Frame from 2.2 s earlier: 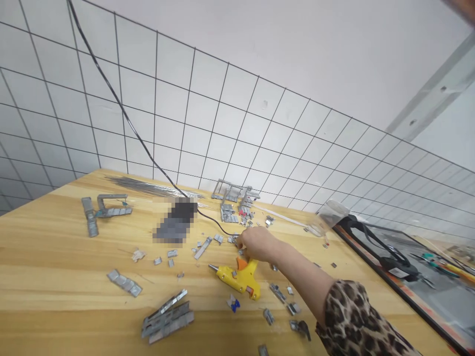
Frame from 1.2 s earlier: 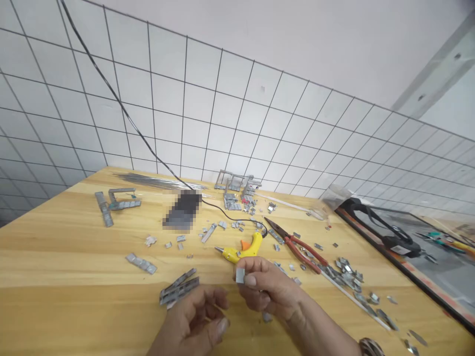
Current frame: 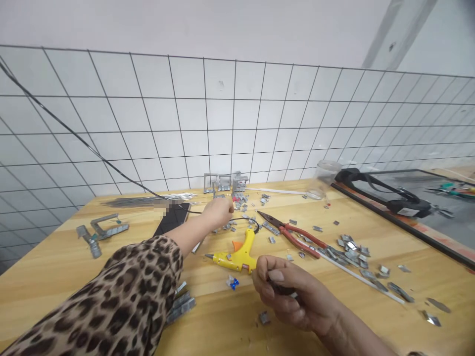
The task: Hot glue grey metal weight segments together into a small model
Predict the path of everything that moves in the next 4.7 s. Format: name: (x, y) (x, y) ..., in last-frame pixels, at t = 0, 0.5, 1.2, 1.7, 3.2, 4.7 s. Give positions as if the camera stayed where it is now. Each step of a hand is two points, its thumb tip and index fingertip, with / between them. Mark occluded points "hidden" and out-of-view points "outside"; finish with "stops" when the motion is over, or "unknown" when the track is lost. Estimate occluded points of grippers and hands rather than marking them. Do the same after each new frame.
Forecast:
small square grey metal segment: hidden hidden hidden hidden (233, 306) (223, 349)
small grey metal segment: hidden hidden (214, 229) (219, 227) (216, 319) outside
left hand: (237, 214)/(235, 210) (239, 216)/(237, 213) (220, 227)/(217, 226) (223, 227)/(222, 222) (226, 297)/(224, 323) outside
right hand: (272, 276)/(270, 284) (258, 272)/(266, 282) (254, 273)/(259, 282) (254, 275)/(258, 281) (229, 299)/(234, 311) (230, 353)/(220, 343)

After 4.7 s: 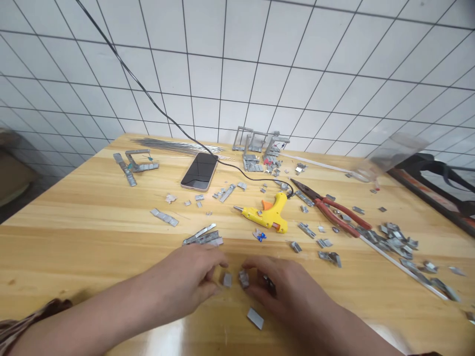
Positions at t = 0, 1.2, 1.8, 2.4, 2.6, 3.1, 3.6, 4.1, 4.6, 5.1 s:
yellow hot glue gun: (267, 217) (267, 217) (267, 217) (267, 217) (267, 217) (267, 217) (267, 217) (264, 217) (280, 199) (283, 212)
small square grey metal segment: (244, 279) (263, 252) (246, 259) stops
rectangular grey metal segment: hidden (270, 253) (259, 262) (272, 268) (263, 268) (263, 260) (253, 270) (224, 239) (212, 233) (212, 236)
small grey metal segment: hidden (215, 263) (228, 282) (238, 281) hidden hidden hidden (241, 283) stops
small grey metal segment: (226, 280) (232, 278) (232, 278) (232, 278) (255, 275) (255, 279) (254, 282) stops
left hand: (213, 283)/(220, 288) (219, 271)/(229, 253) (215, 280)/(226, 279) (234, 281)/(240, 289) (243, 285)/(253, 286) (257, 275)/(259, 264) (260, 280)/(257, 271) (228, 246)/(233, 237) (216, 236)/(214, 225) (220, 245)/(218, 229)
right hand: (252, 284)/(241, 274) (282, 231)/(255, 229) (279, 254)/(260, 237) (276, 272)/(269, 273) (284, 257)/(268, 251) (266, 259)/(255, 249) (263, 274)/(248, 242) (285, 209)/(262, 201) (290, 210)/(278, 202) (276, 230)/(278, 240)

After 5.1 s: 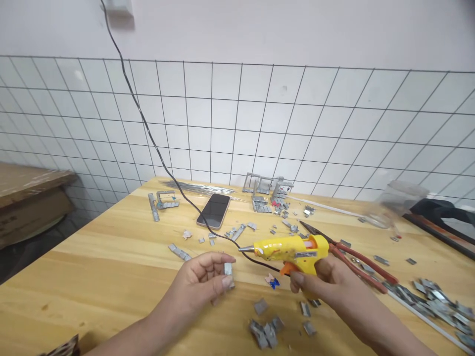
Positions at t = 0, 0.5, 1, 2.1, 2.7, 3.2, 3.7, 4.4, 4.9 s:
yellow hot glue gun: (294, 252) (285, 260) (281, 264) (276, 263) stops
left hand: (236, 278)/(234, 265) (225, 267)/(228, 256) (235, 286)/(234, 264) (232, 277)/(226, 261) (236, 284)/(224, 265) (234, 279)/(222, 263) (235, 279)/(223, 263) (235, 286)/(224, 270) (235, 284)/(223, 267)
right hand: (287, 269)/(291, 281) (283, 270)/(288, 302) (280, 272)/(293, 311) (277, 269)/(287, 310) (276, 269)/(285, 306) (275, 272)/(281, 308) (278, 274)/(289, 312) (277, 270)/(279, 303) (277, 272)/(285, 305)

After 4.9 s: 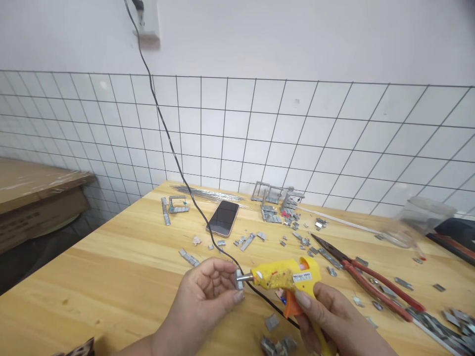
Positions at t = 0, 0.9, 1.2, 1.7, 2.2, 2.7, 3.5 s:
right hand: (291, 285)/(299, 321) (292, 282)/(297, 324) (292, 287)/(301, 326) (292, 282)/(299, 323) (291, 287)/(301, 326) (292, 288)/(306, 331) (293, 284)/(290, 315)

